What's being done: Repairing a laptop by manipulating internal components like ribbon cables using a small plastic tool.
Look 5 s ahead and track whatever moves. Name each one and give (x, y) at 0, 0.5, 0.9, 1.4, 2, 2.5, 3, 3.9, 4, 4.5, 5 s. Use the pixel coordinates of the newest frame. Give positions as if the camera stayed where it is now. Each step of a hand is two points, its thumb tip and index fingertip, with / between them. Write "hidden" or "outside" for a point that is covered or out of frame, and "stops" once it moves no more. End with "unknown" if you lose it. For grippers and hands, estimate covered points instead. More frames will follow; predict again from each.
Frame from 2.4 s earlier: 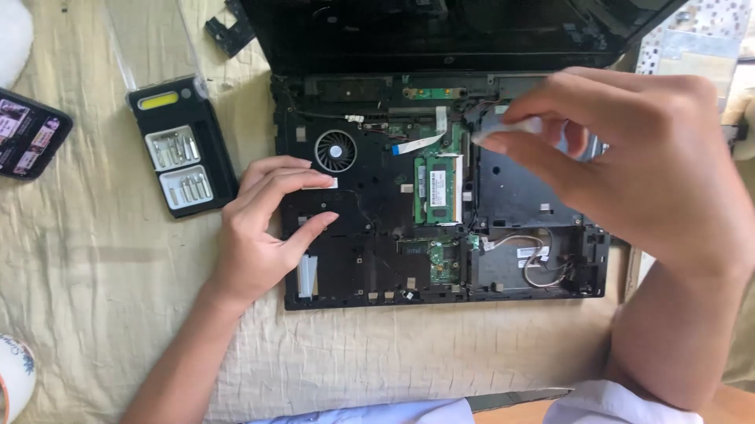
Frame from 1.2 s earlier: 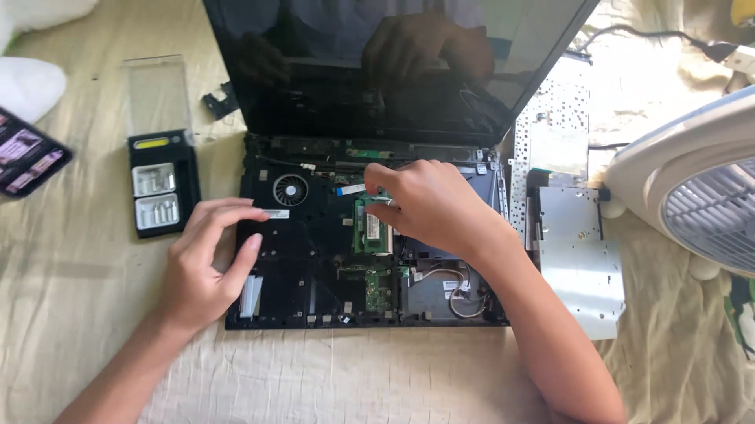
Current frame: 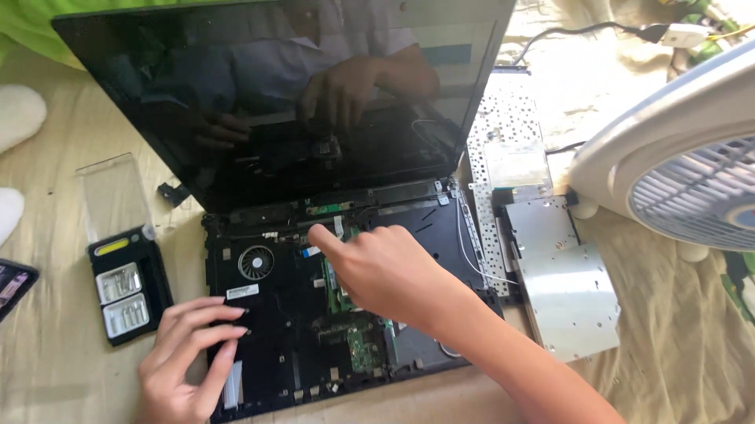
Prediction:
small white precision screwdriver: hidden (398, 233) (402, 240) (388, 241) (390, 248) (390, 247) (385, 252) stops
left hand: (232, 337)/(243, 335) (230, 318)/(242, 318) (232, 314)/(249, 306) (235, 309)/(248, 278) (233, 306)/(251, 278) (232, 307)/(248, 278) (225, 303)/(247, 277) stops
right hand: (358, 263)/(327, 244) (386, 239)/(389, 238) (393, 247)/(392, 244) (384, 245)/(382, 238) (386, 249)/(381, 251) (386, 249)/(383, 249) (383, 257)/(379, 247) (385, 254)/(381, 244) (382, 249)/(377, 244) (381, 254)/(376, 242) (386, 253)/(386, 248)

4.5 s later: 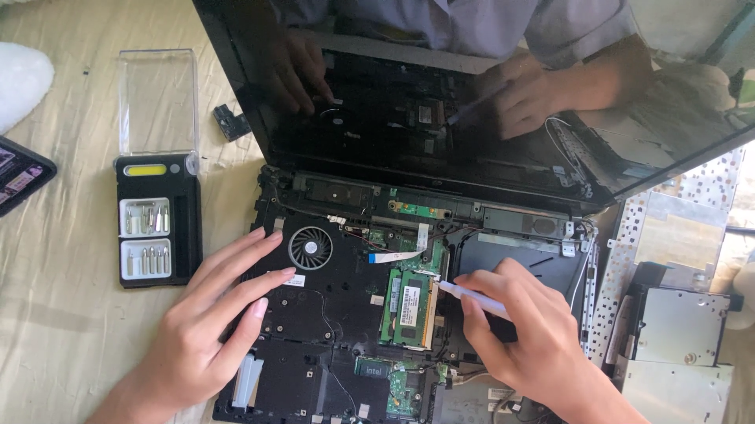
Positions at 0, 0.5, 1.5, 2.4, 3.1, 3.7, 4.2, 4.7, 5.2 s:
right hand: (469, 300)/(466, 282) (476, 301)/(475, 290) (473, 297)/(468, 275) (483, 297)/(477, 279) (484, 296)/(473, 281) (479, 300)/(468, 289) (472, 301)/(468, 279) (469, 300)/(466, 286) (465, 301)/(461, 288)

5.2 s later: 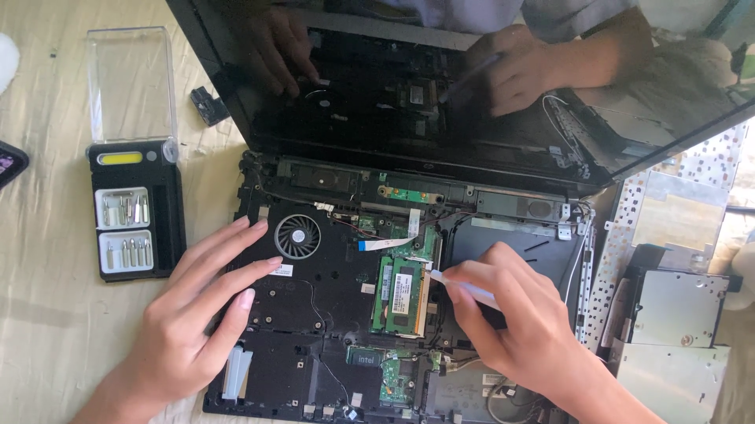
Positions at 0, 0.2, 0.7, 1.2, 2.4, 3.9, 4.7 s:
right hand: (459, 288)/(454, 275) (464, 288)/(459, 272) (461, 286)/(459, 280) (459, 287)/(455, 274) (458, 290)/(456, 279) (457, 299)/(457, 283) (454, 320)/(469, 289)

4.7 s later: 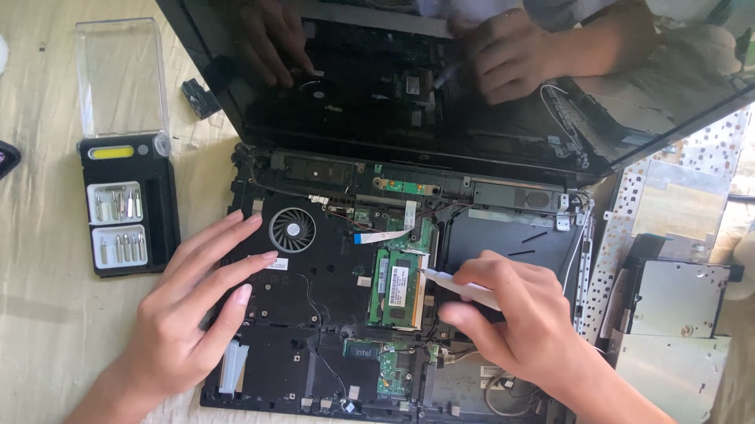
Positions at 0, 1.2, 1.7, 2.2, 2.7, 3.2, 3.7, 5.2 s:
small white precision screwdriver: (461, 287) (463, 279) (463, 288) (462, 287) (460, 283) (460, 284) (448, 285) (442, 289)
right hand: (450, 312)/(466, 281) (456, 285)/(453, 255) (463, 289)/(459, 270) (456, 290)/(451, 270) (460, 291)/(453, 268) (448, 293)/(455, 261) (465, 284)/(441, 269) (458, 291)/(445, 279)

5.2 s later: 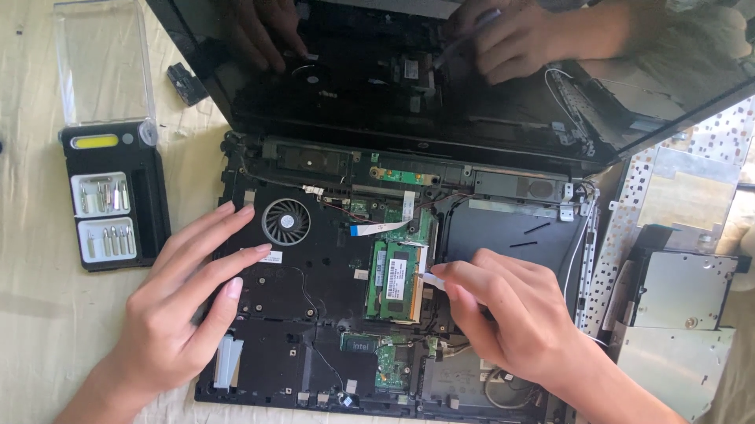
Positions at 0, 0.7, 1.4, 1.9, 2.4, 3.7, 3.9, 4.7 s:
small white precision screwdriver: (441, 283) (456, 289) (458, 293) (456, 292) (435, 292) (475, 281) stops
left hand: (231, 278)/(263, 252) (233, 280)/(264, 251) (231, 278)/(264, 252) (232, 278)/(266, 254) (370, 332)/(377, 286) (388, 333)/(395, 284) (388, 329)/(395, 282) (380, 329)/(402, 296)
right hand: (458, 285)/(445, 273) (443, 294)/(445, 270) (457, 289)/(454, 272) (455, 290)/(444, 272) (448, 304)/(438, 294) (445, 283)/(456, 279) stops

